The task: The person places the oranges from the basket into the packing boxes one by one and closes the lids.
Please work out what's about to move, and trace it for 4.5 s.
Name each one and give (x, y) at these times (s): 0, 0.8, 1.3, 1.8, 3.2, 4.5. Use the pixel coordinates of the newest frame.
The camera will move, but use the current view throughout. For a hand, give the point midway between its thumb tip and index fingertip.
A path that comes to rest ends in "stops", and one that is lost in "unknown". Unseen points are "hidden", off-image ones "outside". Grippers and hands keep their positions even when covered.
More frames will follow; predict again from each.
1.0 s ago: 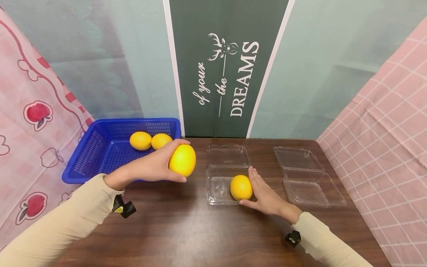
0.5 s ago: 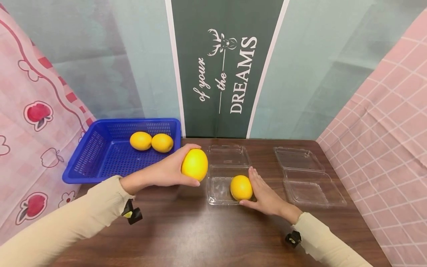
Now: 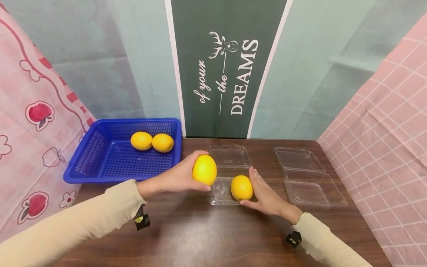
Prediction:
orange: (204, 171) (215, 178) (223, 181) (225, 183) (225, 187) (223, 187)
left hand: (213, 171) (224, 180) (231, 182) (233, 185) stops

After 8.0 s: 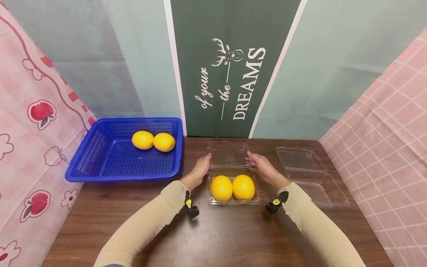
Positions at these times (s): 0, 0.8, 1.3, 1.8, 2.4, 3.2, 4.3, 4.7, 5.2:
clear plastic clamshell box: (232, 173) (231, 171) (231, 171) (232, 172) (232, 176) (233, 181) (233, 186) stops
left hand: (215, 158) (214, 153) (214, 149) (213, 145) (211, 146) (213, 156) (211, 173) (213, 182) (214, 191)
right hand: (253, 154) (254, 151) (257, 149) (261, 146) (265, 144) (266, 153) (264, 176) (264, 183) (263, 191)

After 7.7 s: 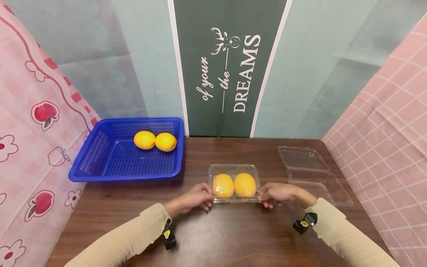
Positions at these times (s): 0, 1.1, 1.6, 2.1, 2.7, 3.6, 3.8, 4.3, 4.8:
orange: (223, 186) (223, 186) (223, 186) (224, 187) (219, 181) (211, 168) (210, 165) (207, 159) (204, 153)
orange: (245, 185) (245, 185) (245, 185) (245, 186) (240, 180) (231, 167) (230, 165) (226, 157) (223, 151)
clear plastic clamshell box: (234, 183) (234, 183) (235, 184) (234, 184) (230, 177) (221, 165) (220, 162) (217, 155) (213, 150)
left hand: (217, 199) (216, 200) (216, 201) (216, 200) (213, 194) (204, 176) (203, 173) (200, 166) (197, 159)
right hand: (266, 204) (266, 204) (266, 204) (266, 204) (260, 197) (248, 182) (246, 179) (242, 171) (237, 163)

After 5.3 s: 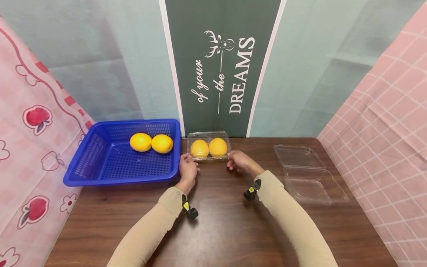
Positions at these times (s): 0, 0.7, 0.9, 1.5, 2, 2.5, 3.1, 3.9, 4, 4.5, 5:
right hand: (233, 158) (233, 156) (233, 156) (234, 156) (242, 155) (253, 158) (265, 164) (295, 164) (301, 164) (324, 168) (334, 176)

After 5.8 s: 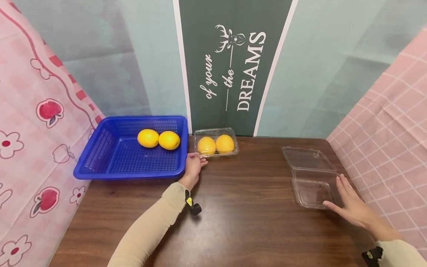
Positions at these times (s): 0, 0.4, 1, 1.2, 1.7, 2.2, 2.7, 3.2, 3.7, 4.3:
clear plastic clamshell box: (315, 177) (313, 181) (313, 180) (312, 176) (305, 174) (292, 171) (279, 168) (270, 168) stops
right hand: (340, 192) (338, 195) (338, 196) (337, 192) (330, 190) (317, 186) (303, 182) (293, 182) (289, 182) (288, 181)

